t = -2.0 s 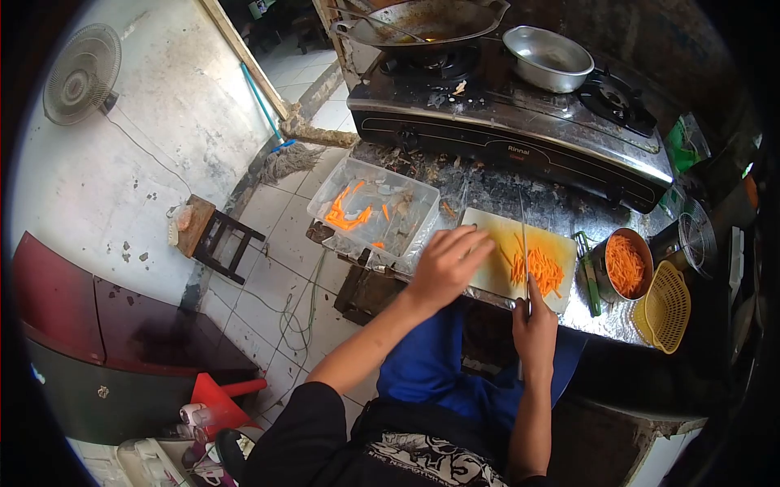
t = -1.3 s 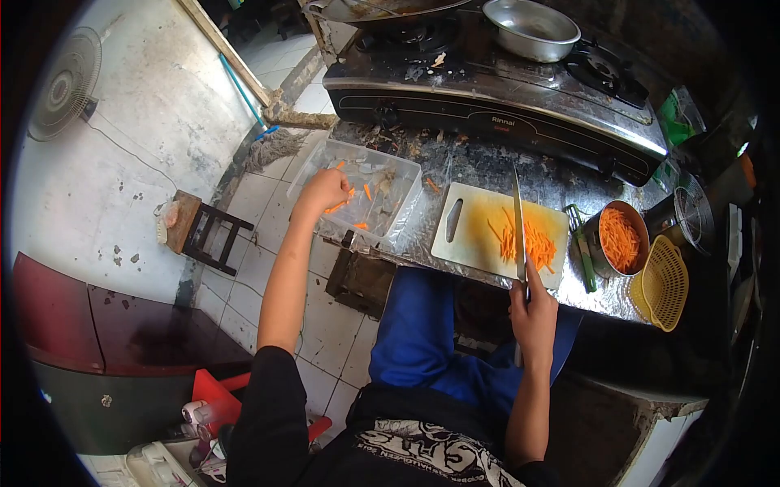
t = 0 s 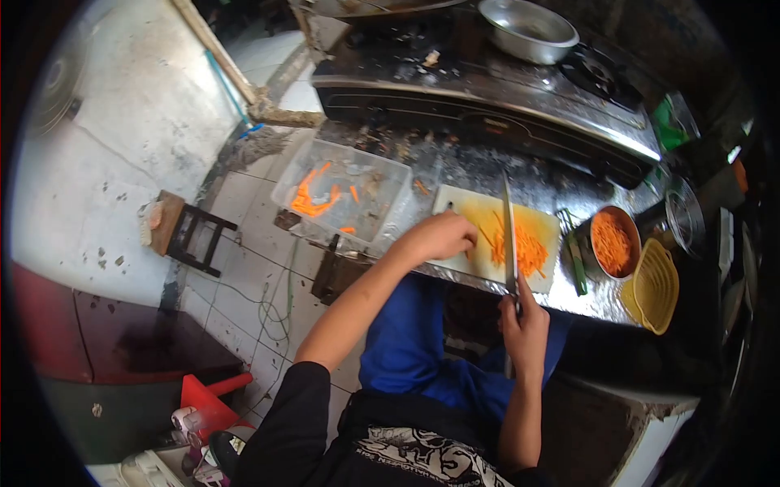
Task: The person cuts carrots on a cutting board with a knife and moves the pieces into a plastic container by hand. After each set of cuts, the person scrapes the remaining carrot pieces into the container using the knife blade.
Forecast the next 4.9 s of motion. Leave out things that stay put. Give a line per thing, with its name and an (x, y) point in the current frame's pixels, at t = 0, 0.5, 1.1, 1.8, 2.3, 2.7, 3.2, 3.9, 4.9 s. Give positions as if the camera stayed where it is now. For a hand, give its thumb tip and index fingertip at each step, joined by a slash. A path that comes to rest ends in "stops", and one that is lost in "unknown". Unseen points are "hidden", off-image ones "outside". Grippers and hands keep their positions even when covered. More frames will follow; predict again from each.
large kitchen knife: (511, 262) (488, 262) (475, 259) (475, 250) (473, 242) (496, 260) (494, 258) (491, 259) (511, 262)
left hand: (468, 245)/(471, 244) (463, 245)/(463, 231) (461, 252)/(463, 243) (459, 250)/(461, 242) (459, 251)/(461, 243) (468, 250)/(468, 242) (470, 247)/(496, 239) (470, 248)/(496, 225) (352, 195)/(348, 190)
right hand: (506, 299)/(516, 270) (484, 301)/(500, 267) (470, 297)/(487, 265) (470, 280)/(489, 249) (470, 266)/(484, 236) (489, 274)/(505, 241) (485, 292)/(488, 263) (486, 292)/(496, 258) (508, 301)/(519, 270)

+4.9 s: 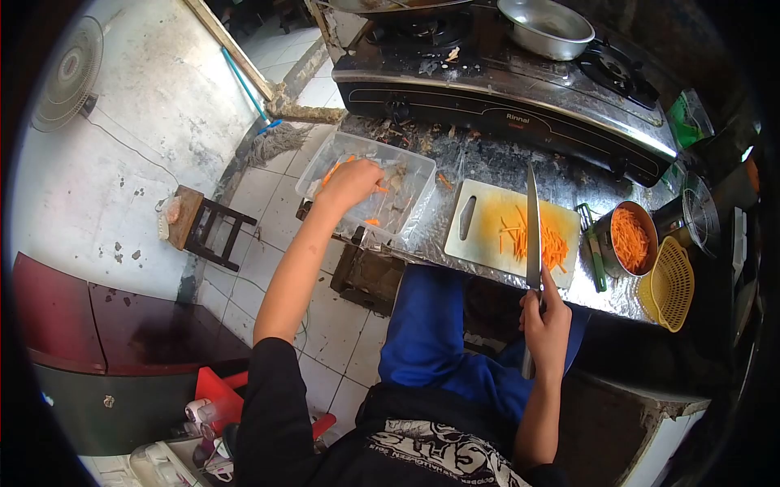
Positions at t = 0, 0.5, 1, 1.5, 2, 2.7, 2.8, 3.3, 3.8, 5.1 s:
large kitchen knife: (534, 256) (530, 256) (535, 262) (509, 264) (494, 257) (498, 245) (506, 247) (513, 251) (490, 268) (532, 267)
small carrot piece: (380, 189) (412, 204) (449, 223) (489, 244) (488, 241) (486, 240) (486, 238) hidden hidden hidden
left hand: (376, 188)/(372, 184) (440, 199)/(447, 190) (478, 248)/(484, 240) (480, 246)/(482, 235) (479, 247)/(481, 238) (480, 248)/(481, 241) (482, 248)/(483, 240) (491, 242)/(513, 230) (466, 221)/(482, 190) (409, 178)/(412, 175)
right hand: (530, 294)/(541, 264) (526, 296)/(536, 266) (530, 301)/(540, 273) (505, 305)/(517, 273) (486, 304)/(505, 269) (490, 273)/(508, 241) (496, 278)/(516, 245) (504, 291)/(511, 258) (493, 298)/(501, 269) (532, 302)/(542, 272)

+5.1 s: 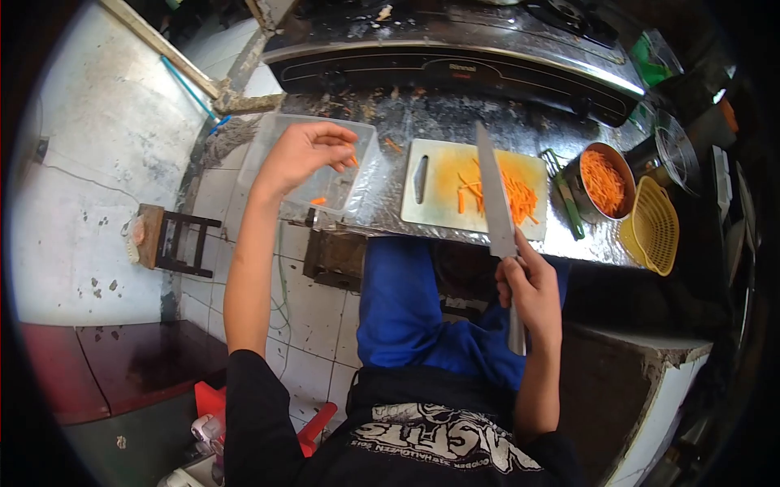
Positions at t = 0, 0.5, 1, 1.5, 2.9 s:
large kitchen knife: (498, 223) (477, 230) (462, 224) (477, 227) (469, 225)
small carrot piece: (351, 161) (443, 190) (451, 199) stops
left hand: (347, 146)/(350, 143) (443, 194)/(445, 181) (443, 207)/(443, 193) stops
right hand: (504, 261)/(511, 227) (483, 270)/(486, 234) (466, 270)/(475, 231) (482, 268)/(488, 229) (474, 272)/(483, 233)

